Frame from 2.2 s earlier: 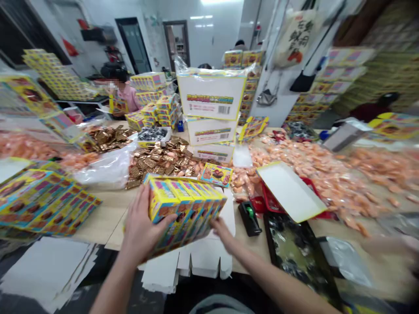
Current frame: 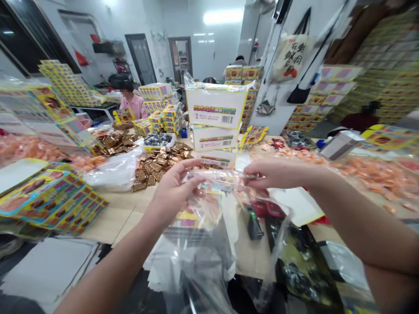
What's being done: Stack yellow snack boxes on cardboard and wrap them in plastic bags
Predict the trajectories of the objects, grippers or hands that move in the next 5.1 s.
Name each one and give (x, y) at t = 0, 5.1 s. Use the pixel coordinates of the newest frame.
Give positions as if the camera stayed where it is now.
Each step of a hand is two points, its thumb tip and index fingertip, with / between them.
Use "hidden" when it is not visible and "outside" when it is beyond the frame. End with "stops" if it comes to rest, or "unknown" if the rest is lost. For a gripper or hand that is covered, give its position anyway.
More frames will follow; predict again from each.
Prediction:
pack of six yellow snack boxes: (196, 209) (198, 218)
clear plastic bag: (216, 231) (199, 216)
left hand: (208, 176)/(202, 162) (178, 224)/(178, 224)
right hand: (247, 178)/(246, 179) (216, 222)/(212, 229)

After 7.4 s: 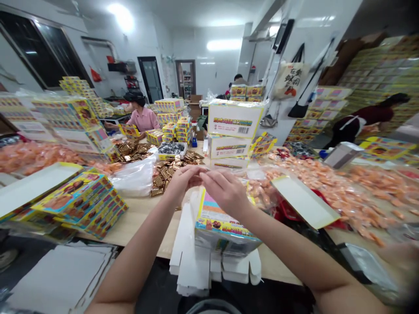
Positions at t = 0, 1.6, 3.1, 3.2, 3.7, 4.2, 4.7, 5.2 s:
clear plastic bag: (223, 214) (226, 214) (221, 233) (223, 230) (227, 231) (228, 230) (225, 224) (226, 221)
left hand: (201, 167)/(202, 172) (233, 182)/(227, 179) outside/(260, 286) outside/(281, 313) (247, 248)/(236, 250) (243, 251)/(234, 251) (234, 249)/(225, 249) (224, 238)/(216, 239)

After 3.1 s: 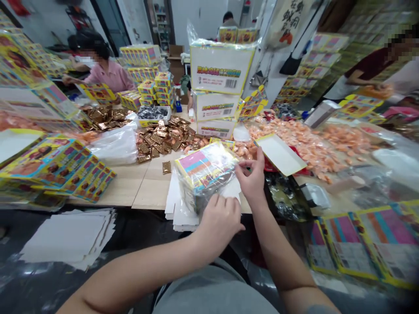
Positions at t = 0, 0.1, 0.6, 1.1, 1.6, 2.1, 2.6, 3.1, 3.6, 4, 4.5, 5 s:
pack of six yellow snack boxes: (206, 174) (208, 173) (213, 174) (214, 173) (211, 170) (212, 167) (215, 165) stops
clear plastic bag: (206, 179) (208, 178) (212, 177) (213, 175) (210, 172) (211, 169) (215, 167) stops
left hand: (242, 226)/(237, 208) (255, 240)/(251, 221) (228, 184)/(219, 189) (225, 187)/(218, 191) (217, 188)/(210, 191) (209, 182)/(203, 185) (207, 177)/(202, 177) (173, 171)/(177, 178) (171, 167)/(171, 166) (183, 161)/(179, 153) (173, 155)/(177, 153) (170, 151)/(169, 155)
right hand: (235, 165)/(257, 147) (243, 163)/(257, 150) (244, 181)/(247, 171) (249, 161)/(244, 163) (260, 176)/(253, 178) (258, 179)/(254, 183) (257, 184)/(254, 188) (252, 192)/(249, 193) (214, 175)/(212, 164) (214, 176)/(212, 165) stops

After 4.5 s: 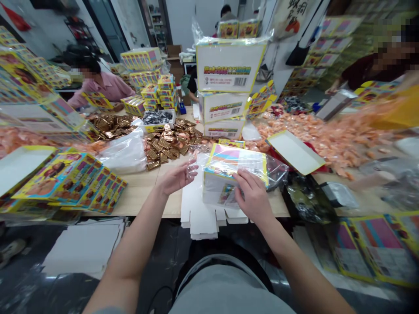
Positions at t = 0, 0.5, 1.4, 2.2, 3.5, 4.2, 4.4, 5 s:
pack of six yellow snack boxes: (234, 173) (234, 173) (234, 175) (234, 175) (235, 169) (237, 163) stops
clear plastic bag: (236, 172) (236, 173) (236, 175) (232, 174) (236, 168) (238, 163) stops
left hand: (190, 165)/(193, 162) (187, 162)/(185, 165) (188, 173)/(188, 166) (194, 167)/(192, 167) (204, 159)/(200, 161) (217, 152)/(214, 154) (217, 151)/(213, 153) (217, 153)/(213, 150)
right hand: (239, 186)/(233, 174) (240, 186)/(232, 173) (289, 193)/(287, 201) (281, 195)/(279, 192) (258, 170)/(258, 176) unknown

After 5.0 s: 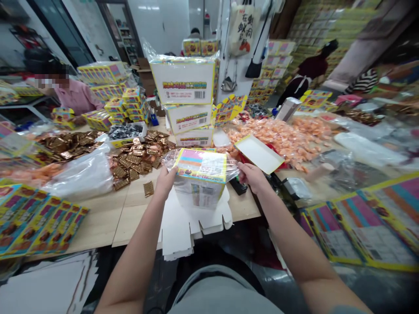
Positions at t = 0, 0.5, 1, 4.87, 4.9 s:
left hand: (177, 166)/(175, 163) (169, 152)/(166, 157) (174, 165)/(157, 164) (174, 220)/(174, 215) (177, 216)/(177, 211)
right hand: (232, 160)/(238, 169) (235, 158)/(234, 162) (225, 174)/(221, 168) unknown

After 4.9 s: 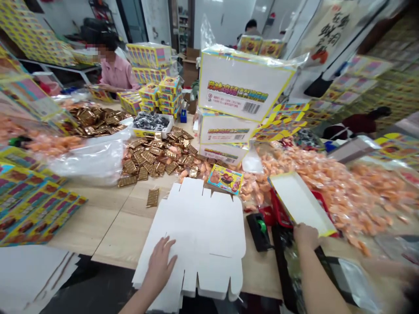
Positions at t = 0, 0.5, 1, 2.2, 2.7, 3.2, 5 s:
white cardboard tray with yellow rim: (302, 204) (213, 243) (190, 235) (184, 273) stops
bunch of three yellow snack boxes: (16, 190) (16, 190) outside (1, 221) (140, 269) (189, 221) (181, 209)
bunch of three yellow snack boxes: (56, 212) (56, 212) (55, 215) hidden (59, 221) (59, 221) (64, 220)
left hand: (172, 254)/(175, 243) (189, 247)/(181, 235) (54, 237)/(27, 239) outside (125, 300)/(144, 246) (169, 257)/(158, 229) (17, 232)/(43, 230)
right hand: (301, 221)/(300, 225) (188, 274)/(184, 278) (159, 243)/(166, 236) (45, 190)/(46, 204) (184, 286)/(181, 247) (214, 250)/(217, 232) (77, 203)/(88, 207)

